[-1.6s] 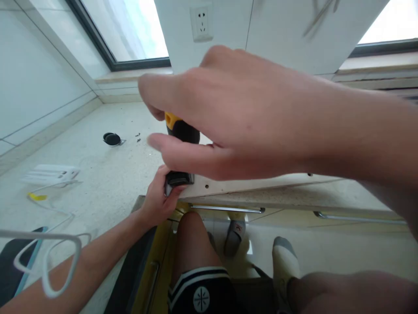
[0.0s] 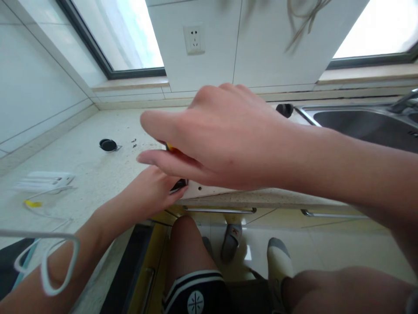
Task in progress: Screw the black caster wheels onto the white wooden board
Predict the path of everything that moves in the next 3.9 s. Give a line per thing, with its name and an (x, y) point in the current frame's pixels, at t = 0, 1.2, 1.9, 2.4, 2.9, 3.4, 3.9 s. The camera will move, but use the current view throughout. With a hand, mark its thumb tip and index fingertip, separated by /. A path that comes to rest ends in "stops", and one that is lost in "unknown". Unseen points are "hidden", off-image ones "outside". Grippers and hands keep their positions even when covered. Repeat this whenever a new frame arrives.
yellow and black screwdriver: (171, 147) (177, 156) (179, 157) (176, 159) (249, 79) (252, 171) (236, 182)
left hand: (184, 185)/(191, 180) (184, 184)/(183, 180) (187, 184)/(188, 181) (183, 182)/(185, 179) (166, 164)/(166, 162) (129, 154)/(126, 157) (151, 160)/(160, 154)
right hand: (155, 160)/(169, 151) (162, 166)/(154, 151) (158, 162)/(154, 137) (164, 168)/(145, 141) unknown

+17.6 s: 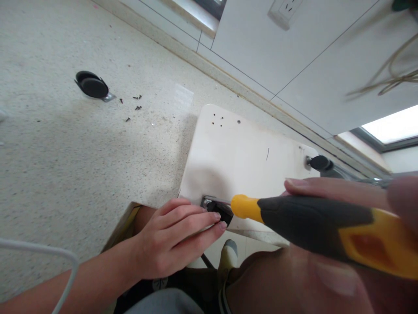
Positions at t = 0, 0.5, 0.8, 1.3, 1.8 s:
yellow and black screwdriver: hidden (304, 212) (305, 219) (308, 237) hidden
black caster wheel: (219, 211) (220, 211) (218, 212) (214, 220) (210, 225)
left hand: (203, 230)/(224, 228) (204, 228)/(224, 228) (213, 231)/(231, 230) (213, 231)/(214, 234) (210, 219)/(217, 222)

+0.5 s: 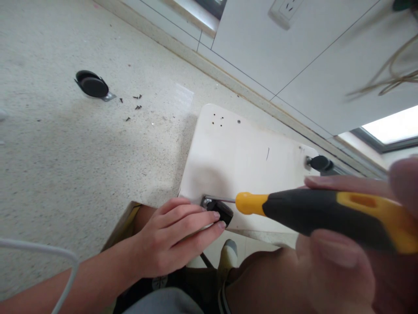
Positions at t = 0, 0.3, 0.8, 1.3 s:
yellow and black screwdriver: (304, 212) (305, 219) (307, 237) hidden
black caster wheel: (219, 211) (217, 211) (214, 219) (210, 224)
left hand: (204, 228)/(224, 228) (213, 231)/(230, 230) (213, 230)/(213, 234) (210, 219)/(217, 222)

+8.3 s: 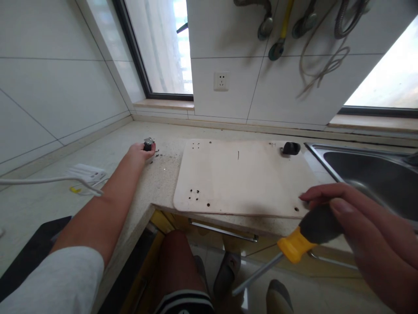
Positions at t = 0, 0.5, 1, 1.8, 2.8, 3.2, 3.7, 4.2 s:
yellow and black screwdriver: (300, 242) (293, 240) (293, 241) (292, 214) (359, 208) (388, 206) outside outside
black caster wheel: (148, 145) hidden hidden (131, 163) stops
white wooden board: (240, 177) (240, 177) (240, 177) (240, 177) (240, 177) (239, 181) (238, 165) (232, 165)

